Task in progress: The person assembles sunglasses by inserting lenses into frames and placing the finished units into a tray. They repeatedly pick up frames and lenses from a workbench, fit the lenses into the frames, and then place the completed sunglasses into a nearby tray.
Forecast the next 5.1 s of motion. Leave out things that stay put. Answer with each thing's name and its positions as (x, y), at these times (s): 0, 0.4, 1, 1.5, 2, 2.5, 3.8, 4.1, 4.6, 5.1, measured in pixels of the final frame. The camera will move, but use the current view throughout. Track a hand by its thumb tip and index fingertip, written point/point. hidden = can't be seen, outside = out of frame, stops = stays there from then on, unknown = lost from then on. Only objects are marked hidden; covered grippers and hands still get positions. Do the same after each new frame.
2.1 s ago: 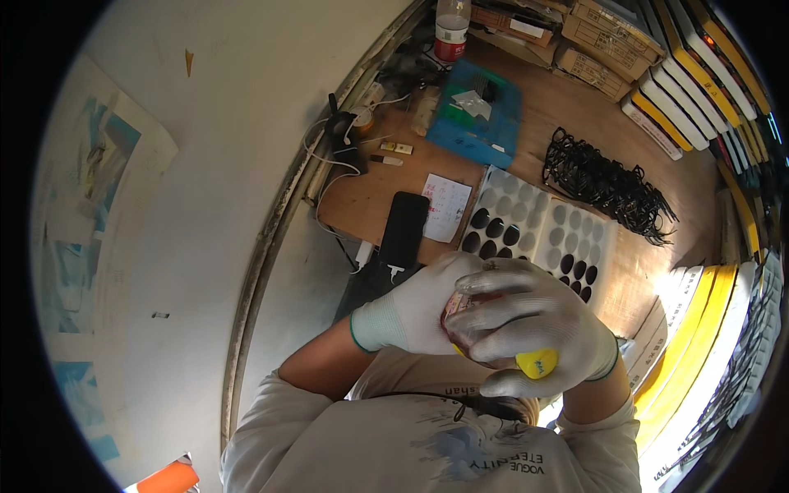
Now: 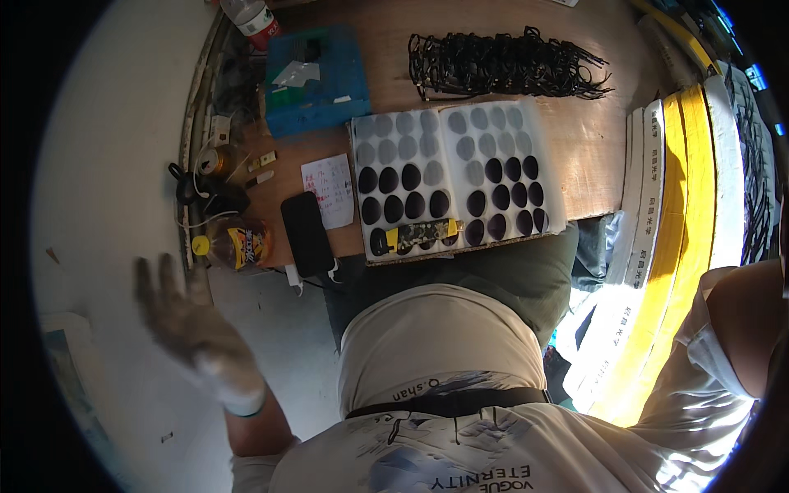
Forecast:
black sunglasses frame: hidden hidden hidden hidden hidden hidden (428, 189) (411, 225) (436, 237) (456, 256)
dark oval lens: (411, 176) (411, 176) (411, 176) (411, 176) (411, 176) (411, 176) hidden (486, 269) (471, 224) (469, 256)
left hand: (197, 363)/(132, 274) (169, 471)/(70, 146) (229, 340)/(196, 180) (218, 317)/(186, 202) (333, 331)/(334, 331) (344, 327)/(339, 323) (421, 219)/(421, 195) (406, 260)/(410, 240) (426, 261)/(432, 247) (442, 279)/(442, 272)
right hand: outside (607, 486)/outside (619, 438)/(577, 469) (656, 440)/(651, 444) (564, 190)/(562, 173) (548, 180)/(567, 167) (407, 200)/(409, 188) (477, 280)/(477, 261) (460, 229)/(464, 224) (481, 273)/(486, 264)

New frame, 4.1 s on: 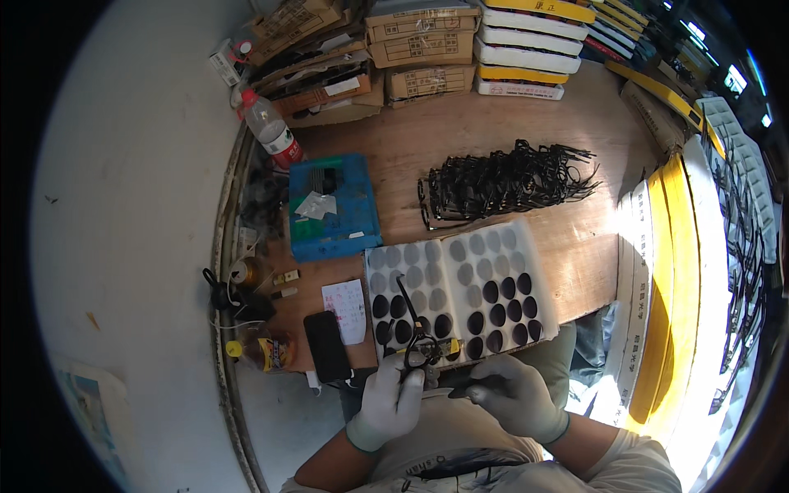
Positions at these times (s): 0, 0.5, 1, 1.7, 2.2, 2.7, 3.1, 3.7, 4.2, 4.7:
black sunglasses frame: (419, 349) (438, 374) (459, 385) (534, 362) (603, 311) (520, 358) (496, 382) (490, 382) (505, 344) (572, 272)
dark oval lens: (475, 386) (462, 353) (459, 376) hidden hidden hidden hidden hidden hidden hidden
dark oval lens: (491, 292) (491, 292) (491, 292) (491, 292) (483, 289) (495, 349) (494, 373) hidden hidden hidden
left hand: (414, 376)/(418, 361) (429, 378)/(435, 367) (442, 391)/(443, 385) (499, 378)/(496, 369) (492, 296)/(481, 284) (496, 356)/(493, 344) (494, 384)/(498, 374) (490, 384)/(487, 371) (497, 365)/(490, 356) (423, 208)/(413, 195)
right hand: (471, 392)/(472, 377) (456, 355)/(460, 351) (471, 388)/(477, 381) (515, 382)/(520, 365) (568, 351)/(574, 314) (503, 373)/(503, 371) (508, 385)/(501, 380) (502, 382)/(506, 379) (509, 368)/(501, 355) (567, 293)/(565, 287)

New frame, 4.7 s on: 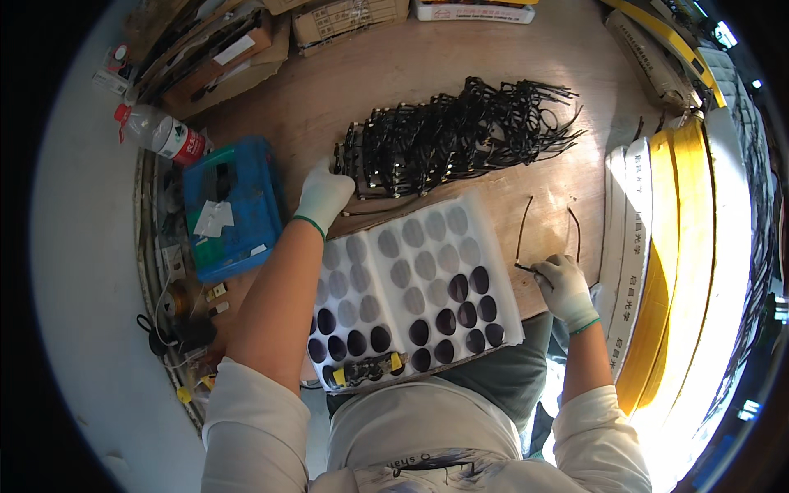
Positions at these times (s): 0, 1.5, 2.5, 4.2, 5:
black sunglasses frame: (338, 175) (384, 444) (424, 430) (409, 444) (408, 447)
dark oval lens: (325, 320) (394, 437) (433, 421) hidden hidden
dark oval lens: (459, 287) (459, 287) (459, 287) (406, 425) (410, 431)
left hand: (349, 184)/(340, 165) (381, 445)/(386, 435) (412, 436)/(401, 429) (401, 447)/(396, 442) (409, 456)/(390, 452)
right hand: (540, 277)/(537, 269) (394, 432)/(391, 421) (432, 430)/(441, 412) (423, 449)/(420, 440) (428, 441)/(425, 437)

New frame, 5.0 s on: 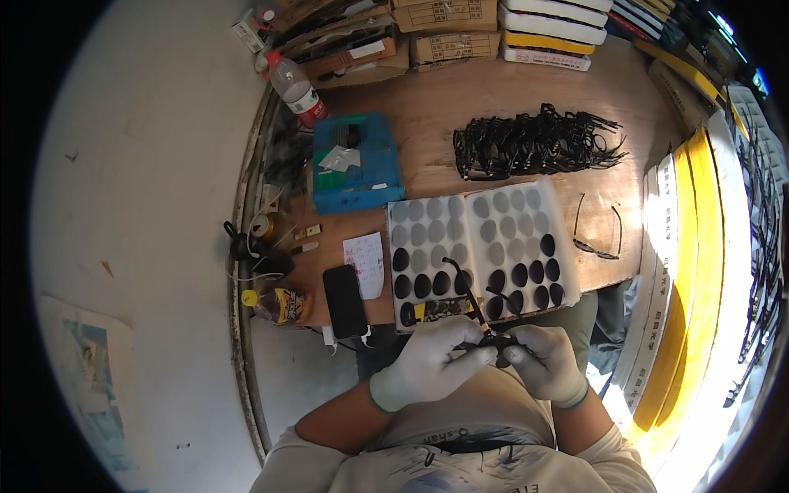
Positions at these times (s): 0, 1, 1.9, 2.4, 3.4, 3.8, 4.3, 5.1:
black sunglasses frame: (493, 343) (563, 276) (595, 254) stops
black sunglasses frame: (460, 155) (460, 155) (396, 208) (420, 350) (428, 328) (446, 323) (445, 319) (463, 340)
dark oval lens: (401, 259) (401, 259) (400, 261) (400, 263) (436, 329) (450, 322) (448, 314) hidden
left hand: (491, 355)/(474, 350) (513, 257)/(505, 242) (402, 242)/(396, 217) (422, 373)/(425, 348) (432, 348)/(433, 328) (453, 342)/(454, 332) (451, 334)/(450, 329) (458, 357)/(455, 351)
right hand: (506, 351)/(503, 348) (569, 289)/(565, 270) (415, 280)/(410, 264) (403, 274)/(410, 253) (452, 342)/(459, 315) (465, 326)/(467, 310) (462, 304)/(465, 312) (479, 351)/(486, 344)

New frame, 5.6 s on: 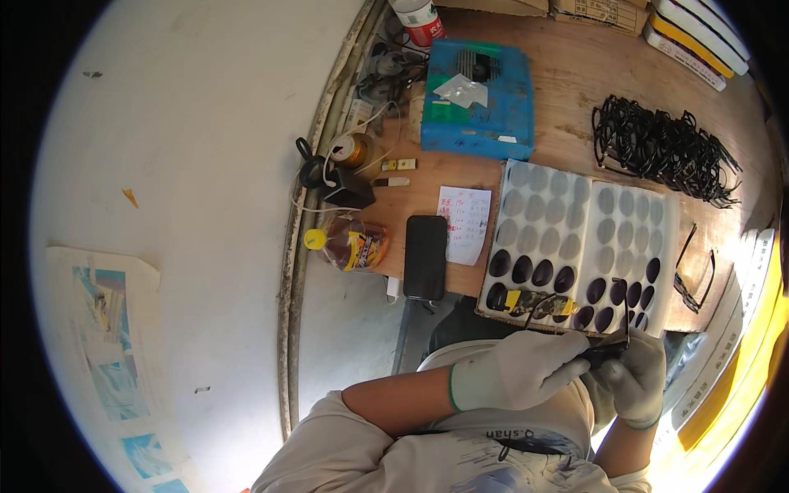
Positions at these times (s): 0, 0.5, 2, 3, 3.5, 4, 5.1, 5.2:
black sunglasses frame: (602, 352) (617, 361) (627, 378) (605, 368) (616, 344) (665, 295) hidden hidden
dark oval lens: (652, 270) (652, 270) (638, 379) (610, 373) hidden hidden hidden hidden
left hand: (579, 366)/(580, 356) (597, 372)/(598, 358) (618, 384)/(628, 366) (597, 373)/(589, 367) (617, 355)/(617, 346) (593, 319)/(602, 304) (601, 425)/(608, 416) (602, 429)/(607, 419)
right hand: (601, 372)/(608, 364) (610, 370)/(624, 379) (613, 402)/(612, 387) (603, 392)/(612, 374) (618, 359)/(621, 329) (665, 297)/(678, 277) unknown

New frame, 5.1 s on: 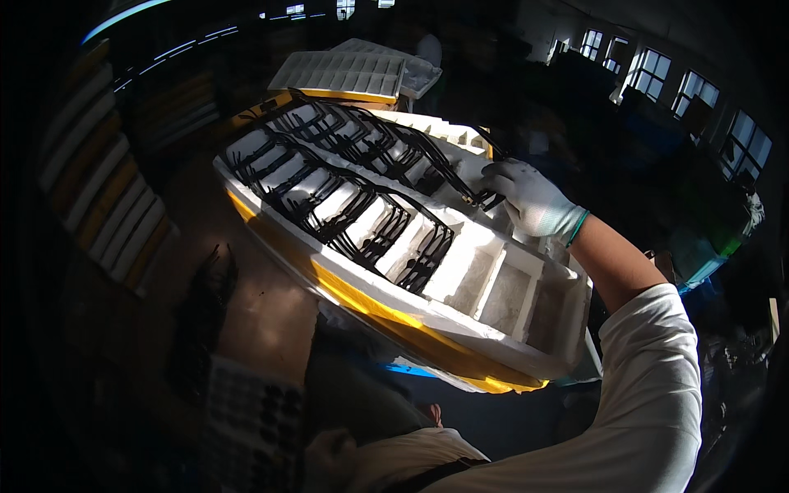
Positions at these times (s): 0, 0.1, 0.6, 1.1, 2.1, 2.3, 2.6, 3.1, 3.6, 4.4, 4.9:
yellow and black utility knife: (260, 487) (260, 487) (260, 487) (260, 487) (260, 487) outside (275, 490) (232, 466) stops
black sunglasses frame: (488, 197) (475, 192) (465, 196) (458, 198) hidden hidden hidden hidden hidden hidden hidden
black sunglasses frame: (488, 197) (475, 192) (465, 196) (458, 198) hidden hidden hidden hidden hidden hidden hidden
black sunglasses frame: (488, 197) (475, 192) (465, 196) (458, 198) hidden hidden hidden hidden hidden hidden hidden
dark oval lens: (265, 440) (265, 440) (265, 440) (265, 440) (265, 440) (265, 440) (265, 440) hidden hidden hidden (255, 421)
left hand: (350, 441)/(348, 433) (354, 440)/(351, 432) (354, 428)/(351, 421) (353, 426)/(350, 422) (325, 481)/(316, 473) outside outside outside outside outside (183, 412)/(178, 410)
right hand: (508, 197)/(484, 182) (494, 194)/(472, 183) (478, 199)/(460, 184) (480, 192)/(457, 193) (204, 361)/(190, 335) (289, 477)/(273, 470) (292, 476)/(276, 469) (246, 460)/(234, 448) (269, 469)/(256, 467) (272, 466)/(257, 456) (257, 432)/(242, 401)

